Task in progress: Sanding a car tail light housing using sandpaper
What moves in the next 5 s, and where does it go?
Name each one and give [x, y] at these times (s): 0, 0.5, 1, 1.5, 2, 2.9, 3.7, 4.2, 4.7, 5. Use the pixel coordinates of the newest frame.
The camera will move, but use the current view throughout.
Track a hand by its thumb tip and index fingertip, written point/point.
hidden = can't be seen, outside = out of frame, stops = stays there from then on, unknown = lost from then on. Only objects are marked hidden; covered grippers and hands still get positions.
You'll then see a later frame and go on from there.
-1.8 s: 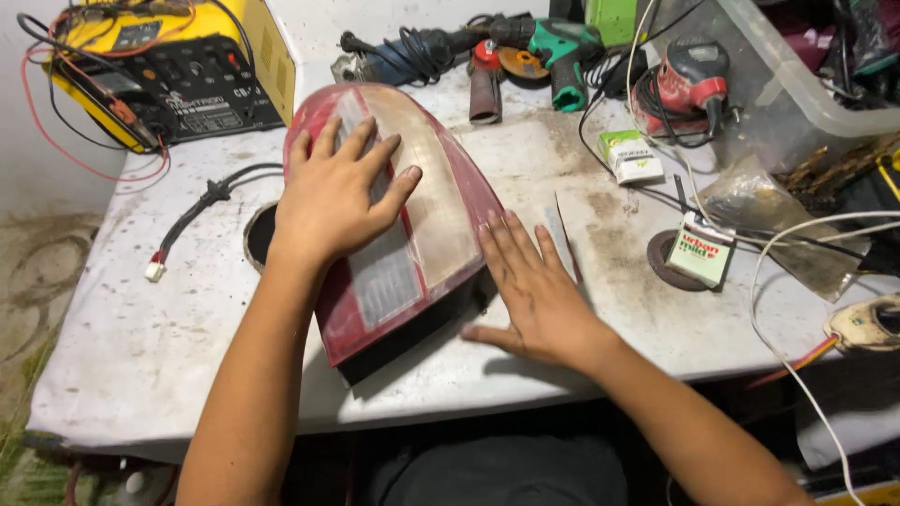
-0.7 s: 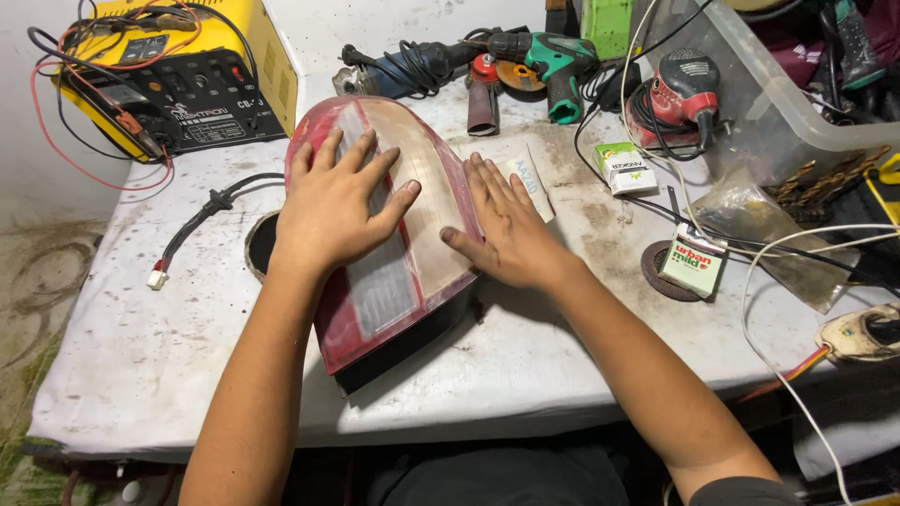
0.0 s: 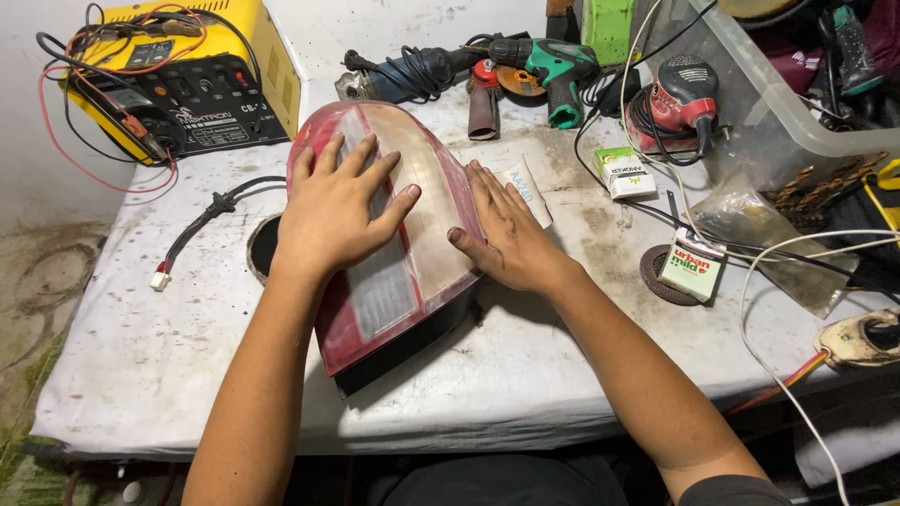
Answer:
folded sandpaper sheet: [516, 197] [517, 198] [528, 224] [534, 243] [494, 158] [517, 206] [521, 205] [521, 205] [511, 190] [512, 187]
right hand: [446, 235]/[464, 172] [448, 236]/[468, 173] [444, 314]/[466, 216] [450, 349]/[473, 238] [407, 218]/[436, 145] [455, 277]/[458, 194] [454, 280]/[462, 199] [455, 279]/[462, 198] [435, 266]/[449, 185] [436, 266]/[449, 181]

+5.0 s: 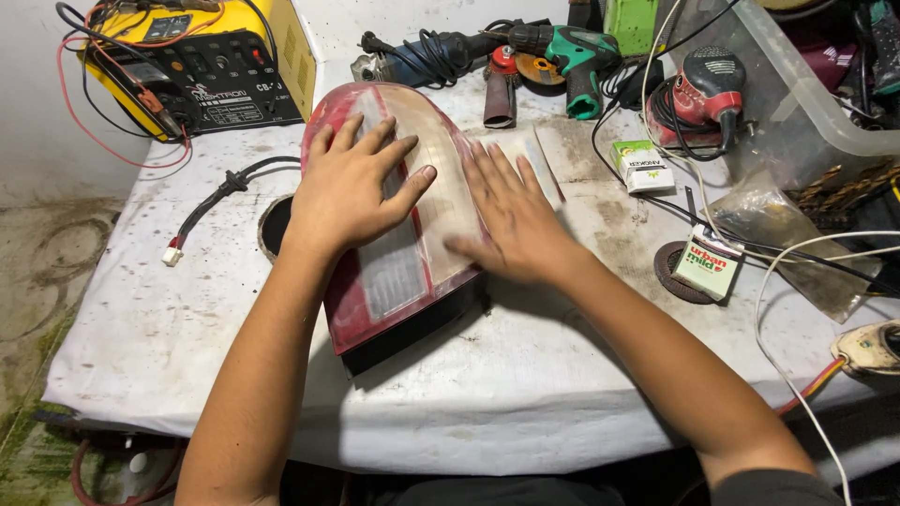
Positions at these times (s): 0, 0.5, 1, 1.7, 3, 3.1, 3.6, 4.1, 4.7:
folded sandpaper sheet: [527, 171] [513, 149] [533, 196] [521, 172] [526, 179] [528, 167] [527, 173] [527, 182] [522, 205]
left hand: [428, 174]/[416, 143] [426, 174]/[415, 141] [429, 175]/[415, 142] [431, 180]/[415, 142] [419, 163]/[413, 143] [413, 160]/[416, 145] [415, 155]/[416, 148] [422, 161]/[418, 146] [426, 170]/[418, 144]
right hand: [447, 249]/[463, 164] [430, 207]/[457, 135] [452, 282]/[473, 190] [441, 247]/[463, 162] [400, 195]/[455, 172] [405, 180]/[443, 176] [441, 264]/[477, 173] [497, 284]/[475, 202] [470, 329]/[465, 221]

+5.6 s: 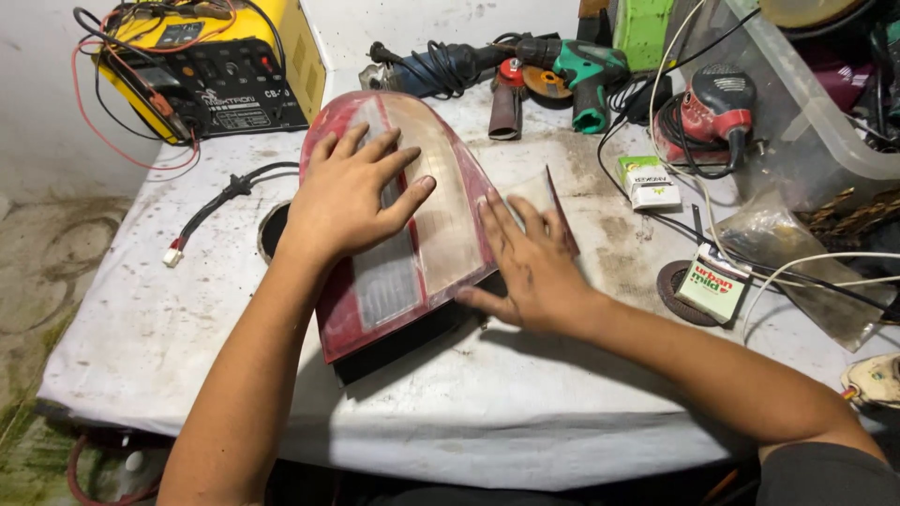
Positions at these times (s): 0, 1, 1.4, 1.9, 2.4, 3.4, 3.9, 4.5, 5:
red and clear car tail light housing: [397, 229] [397, 222] [403, 251] [395, 232] [391, 206] [420, 218] [375, 193] [379, 211] [357, 219]
folded sandpaper sheet: [534, 214] [542, 171] [539, 179] [530, 181] [520, 181] [510, 214] [556, 142] [533, 182] [396, 237]
left hand: [427, 187]/[418, 154] [354, 297]/[298, 222] [287, 256]/[277, 199] [311, 168]/[278, 184] [337, 171]/[291, 121] [412, 147]/[373, 118] [413, 272]/[369, 189] [317, 325]/[325, 263] [369, 309]/[309, 201]
right hand: [457, 299]/[483, 208] [534, 195]/[512, 171] [522, 233]/[496, 208] [516, 238]/[490, 209] [496, 237]/[473, 198] [466, 279]/[456, 222] [541, 179]/[521, 141] [535, 187]/[519, 183] [442, 221]/[411, 214]

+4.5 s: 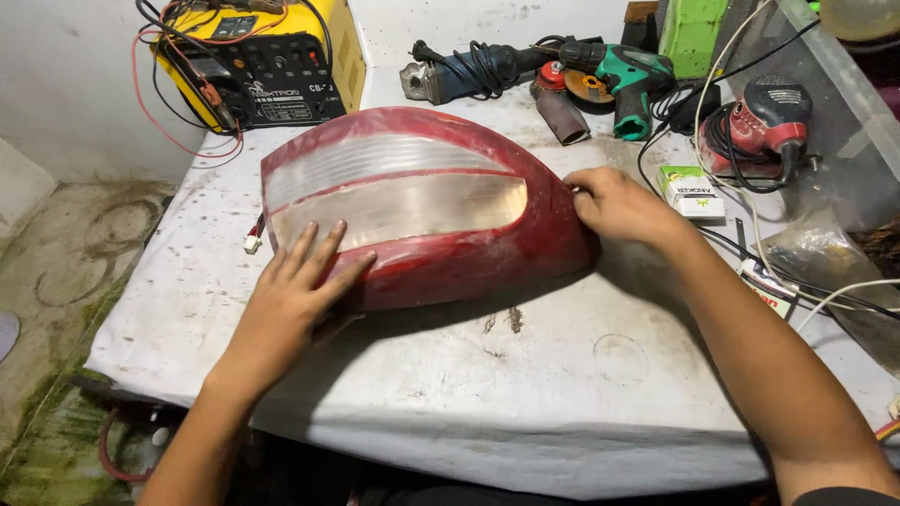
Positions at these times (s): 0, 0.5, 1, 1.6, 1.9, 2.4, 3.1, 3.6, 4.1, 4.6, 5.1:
red and clear car tail light housing: [422, 211] [412, 218] [409, 221] [418, 220] [415, 218] [412, 219] [431, 234] [457, 205] stops
folded sandpaper sheet: [575, 190] [449, 238] [349, 244] [358, 257] [370, 294] [318, 295] [327, 288] [346, 211] [413, 250] [347, 212] [376, 230]
left hand: [355, 319]/[369, 258] [417, 307]/[368, 198] [362, 272]/[380, 250] [432, 284]/[389, 213] [444, 328]/[399, 257] [361, 299]/[354, 271] [435, 332]/[361, 250] [427, 262]/[395, 182] [455, 293]/[449, 225] [401, 248]/[406, 204] [414, 259]/[425, 226]
right hand: [577, 196]/[560, 190] [495, 225]/[465, 216] [500, 168]/[501, 137] [518, 166]/[519, 195] [522, 165]/[523, 198] [521, 167]/[521, 197] [493, 157]/[473, 166] [539, 173]/[528, 211] [535, 185]/[539, 217] stops

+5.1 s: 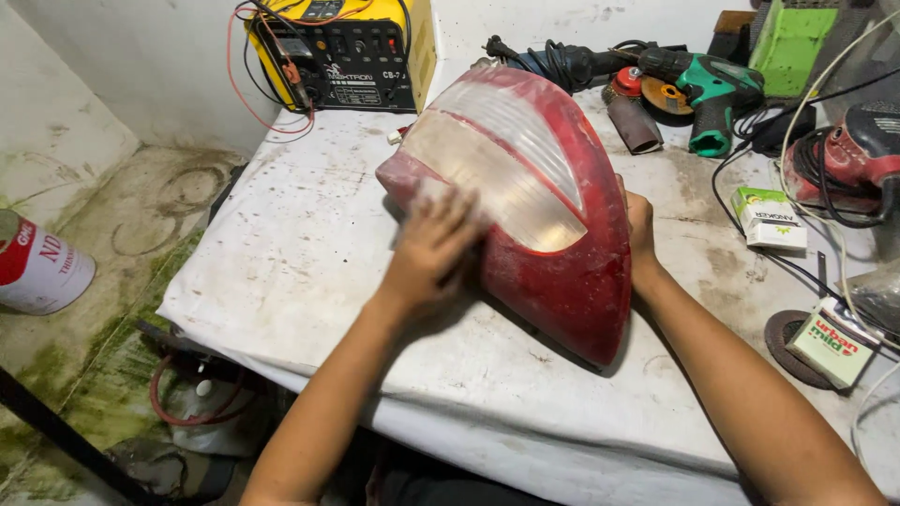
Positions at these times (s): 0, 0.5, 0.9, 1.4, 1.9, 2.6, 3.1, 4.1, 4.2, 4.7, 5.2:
folded sandpaper sheet: [443, 218] [431, 203] [434, 212] [422, 202] [432, 209] [430, 210] [413, 193] [454, 227] [440, 209] [447, 220] [413, 193]
left hand: [475, 251]/[492, 219] [454, 247]/[471, 213] [468, 251]/[484, 216] [463, 235]/[468, 199] [456, 238]/[468, 214] [462, 249]/[471, 216] [453, 229]/[458, 199] [471, 258]/[483, 224] [455, 238]/[470, 209] [480, 263]/[480, 210] [471, 247]/[453, 178]

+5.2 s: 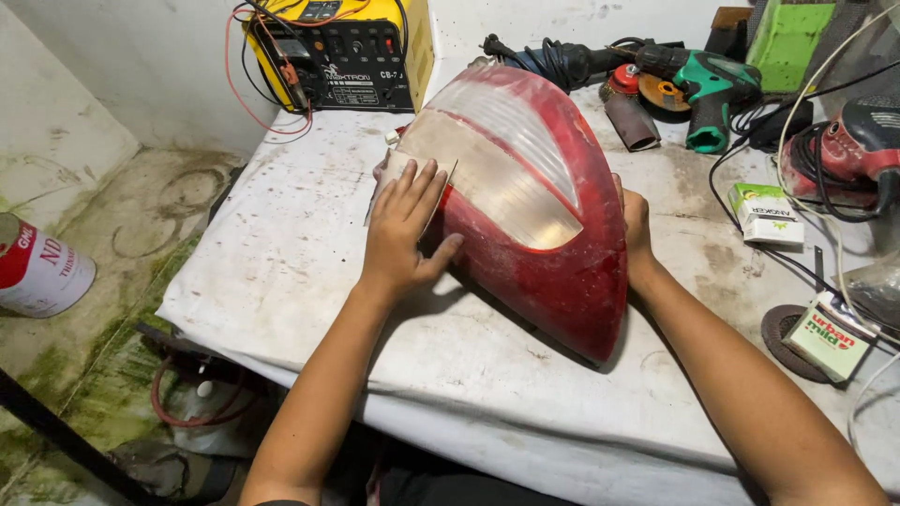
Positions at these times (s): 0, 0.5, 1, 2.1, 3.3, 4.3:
folded sandpaper sheet: [411, 193] [450, 215] [429, 206] [441, 214] [427, 203] [419, 195]
left hand: [469, 246]/[450, 178] [540, 274]/[461, 189] [533, 234]/[437, 180] [539, 254]/[445, 191] [527, 232]/[437, 181] [508, 246]/[443, 172]

